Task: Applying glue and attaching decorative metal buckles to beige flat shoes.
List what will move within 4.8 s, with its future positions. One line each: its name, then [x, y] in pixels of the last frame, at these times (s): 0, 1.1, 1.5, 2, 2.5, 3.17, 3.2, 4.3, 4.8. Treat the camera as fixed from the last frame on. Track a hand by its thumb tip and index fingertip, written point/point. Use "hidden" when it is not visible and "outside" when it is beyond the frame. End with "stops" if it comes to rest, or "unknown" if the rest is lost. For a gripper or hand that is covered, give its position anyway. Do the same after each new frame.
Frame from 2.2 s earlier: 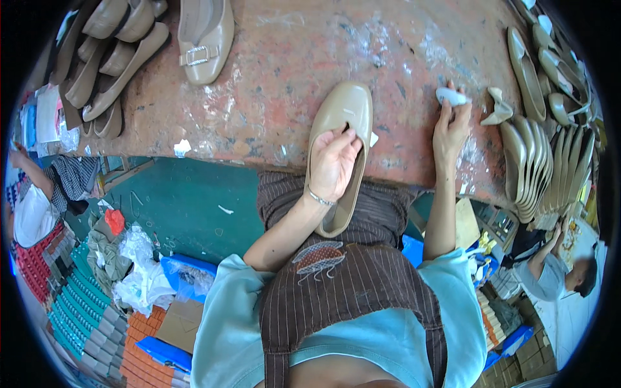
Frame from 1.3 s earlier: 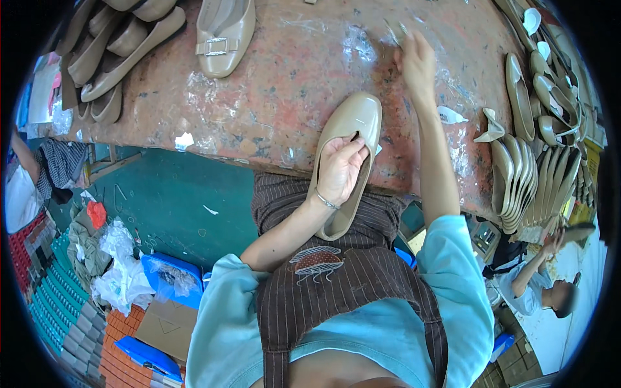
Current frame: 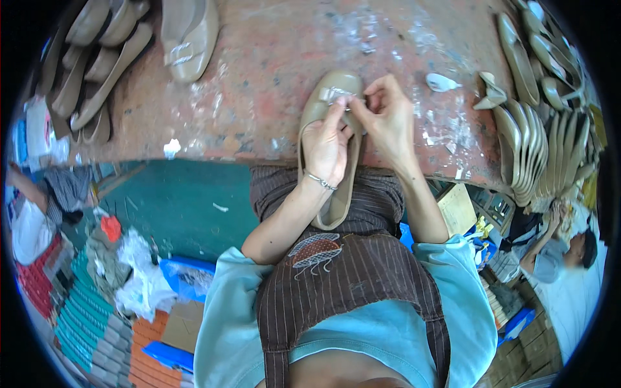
stack of nested beige shoes: [521, 150] [511, 138] [512, 138] [516, 145] [520, 150] [538, 189] [542, 193] [213, 62] [194, 70]
beige flat shoe: hidden [490, 139] [501, 136] [506, 133] [517, 134] hidden hidden [296, 29] [367, 96]
right hand: [354, 99]/[371, 95] [509, 170]/[533, 170] [518, 164]/[538, 160] [519, 165]/[533, 163] [526, 167]/[524, 162] [533, 215]/[528, 196] [535, 221]/[530, 203] [265, 97]/[260, 79] [361, 149]/[372, 103]

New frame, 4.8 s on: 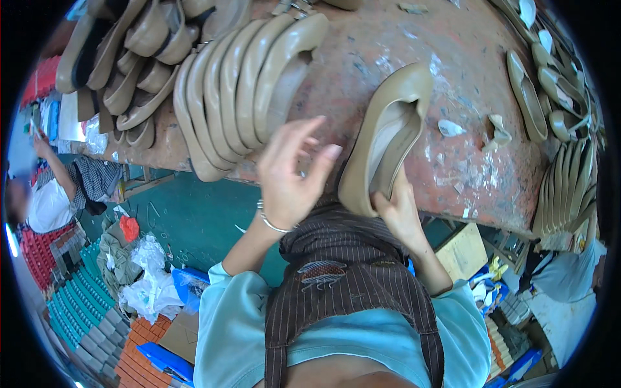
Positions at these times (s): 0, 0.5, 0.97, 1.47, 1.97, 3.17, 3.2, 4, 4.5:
small white glue bottle: [450, 128] [450, 128] [451, 126] [407, 160] [384, 159] [388, 160] [389, 160] [414, 146] [421, 120]
beige flat shoe: [386, 138] [372, 153] [369, 160] [351, 186] stops
left hand: [334, 151]/[319, 120] [381, 159]/[378, 140] [378, 148]/[369, 144] [361, 169]/[363, 160] [363, 166]/[365, 159] [363, 164]/[366, 156] [363, 164]/[366, 155] [363, 164]/[367, 159] [361, 168]/[358, 165]
right hand: [378, 186]/[390, 145] [449, 145]/[468, 132] [440, 124]/[445, 118] [399, 163]/[405, 151] [383, 167]/[389, 155] [387, 167]/[395, 159] [388, 167]/[396, 160] [406, 158]/[411, 150] [430, 130]/[435, 106]

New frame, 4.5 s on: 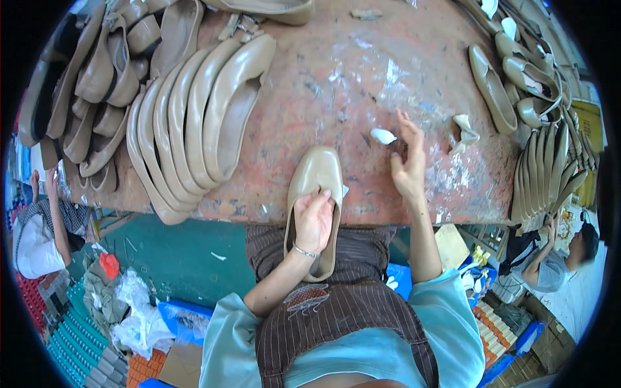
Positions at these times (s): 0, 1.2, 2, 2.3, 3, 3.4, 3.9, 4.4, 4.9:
small white glue bottle: [383, 136] [383, 136] [383, 136] [383, 136] [384, 133] [403, 160] [386, 181] [369, 206] [384, 180]
beige flat shoe: [314, 210] [315, 210] [314, 212] [171, 193] hidden hidden hidden hidden hidden
metal buckle on beige strap: [366, 14] [322, 169] [322, 170] hidden hidden hidden hidden hidden hidden
beige flat shoe: [236, 107] [236, 107] [236, 107] [236, 107] [235, 100] [276, 141] [305, 198] [305, 198] [294, 198]
left hand: [326, 191]/[322, 189] [327, 186]/[331, 177] [318, 176]/[322, 169] [137, 240]/[123, 199] [217, 94]/[218, 72] [249, 135]/[243, 93] [361, 196]/[356, 166] [347, 202]/[348, 174] [289, 199]/[287, 173]
right hand: [396, 141]/[399, 115] [337, 169]/[337, 166] [357, 171]/[370, 161] [405, 162]/[417, 150] [375, 140]/[387, 130] [387, 160]/[390, 151] [371, 179]/[373, 161] [367, 216]/[353, 181] [369, 186]/[366, 169]

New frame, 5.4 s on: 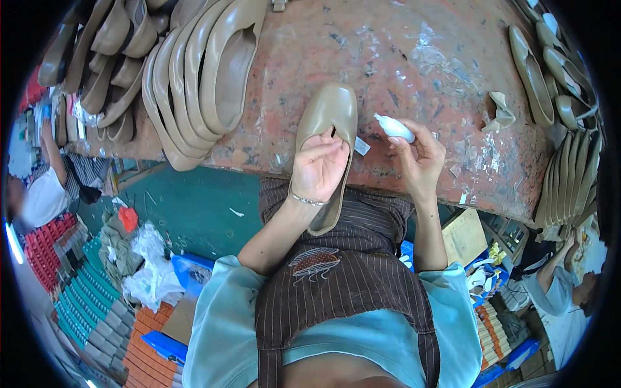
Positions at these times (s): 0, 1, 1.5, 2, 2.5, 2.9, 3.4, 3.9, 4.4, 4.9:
small white glue bottle: [395, 128] [354, 127] [378, 124] [413, 95] stops
metal buckle on beige strap: outside outside outside outside outside [426, 4] [337, 121] [333, 116] [328, 118] hidden
left hand: [330, 143]/[326, 132] [340, 145]/[339, 139] [338, 148]/[337, 136] [332, 151]/[329, 141] [330, 148]/[328, 146] [329, 150]/[323, 145] [330, 138]/[331, 117] [330, 135]/[333, 119] [316, 117]/[323, 108] [239, 36]/[264, 20]
right hand: [390, 136]/[394, 122] [366, 136]/[368, 125] [389, 132]/[391, 121] [415, 106]/[423, 86] outside [440, 18]/[435, 9] [362, 129]/[358, 119] [354, 116]/[348, 111] [349, 125]/[354, 116] [523, 206]/[537, 209]

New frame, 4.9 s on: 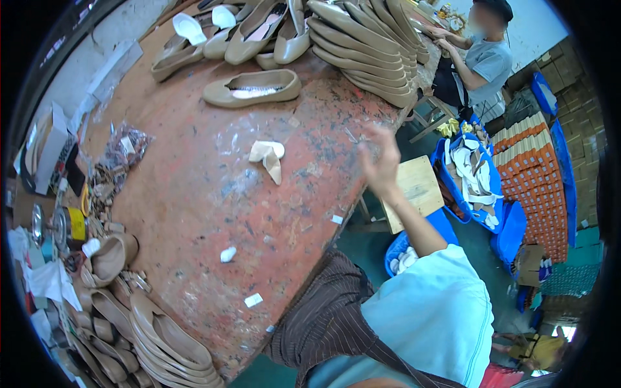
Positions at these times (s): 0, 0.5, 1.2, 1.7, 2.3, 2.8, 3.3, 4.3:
stack of nested beige shoes: [364, 56] [357, 49] [363, 54] [385, 48] [350, 30] [133, 365] [145, 352] [149, 373]
beige flat shoe: hidden hidden hidden hidden hidden hidden [138, 313] [203, 311]
left hand: [157, 321]/[154, 304] [98, 238]/[101, 219] [84, 139]/[91, 129] [101, 385]/[100, 381] [179, 367]/[148, 365] [174, 386]/[148, 382] [157, 376]/[132, 372] [189, 385]/outside
right hand: [364, 146]/[370, 129] [376, 83]/[400, 50] [384, 95]/[404, 61] [379, 90]/[407, 64] [396, 84]/[441, 35] [172, 373]/[139, 325] [166, 353]/[162, 341] [242, 335]/[244, 327]

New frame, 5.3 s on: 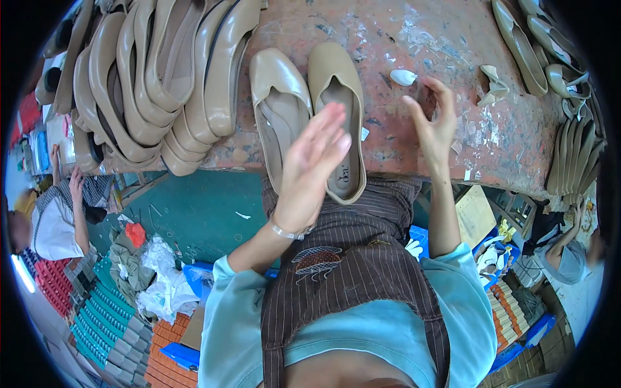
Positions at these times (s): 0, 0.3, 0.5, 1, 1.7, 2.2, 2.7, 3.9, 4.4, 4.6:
small white glue bottle: [403, 77] [403, 77] [412, 80] [384, 106] [369, 103] [375, 105] [443, 57] stops
beige flat shoe: [337, 121] [336, 118] [339, 117] [344, 142] stops
metal buckle on beige strap: hidden hidden hidden hidden hidden hidden hidden hidden [364, 20] [375, 39]
left hand: [338, 138]/[336, 113] [331, 85]/[332, 75] [322, 72]/[331, 66] [345, 105]/[347, 106] [351, 113]/[352, 109] [351, 115]/[350, 112] [351, 118]/[348, 116] [352, 120]/[348, 121] [351, 108]/[345, 111] [347, 108]/[343, 106]
right hand: [407, 99]/[425, 84] [395, 84]/[404, 71] [400, 83]/[405, 75] [384, 118]/[387, 100] [374, 113]/[379, 101] [380, 114]/[385, 103] [439, 71]/[446, 61] outside [383, 32]/[372, 16] [390, 39]/[385, 31]

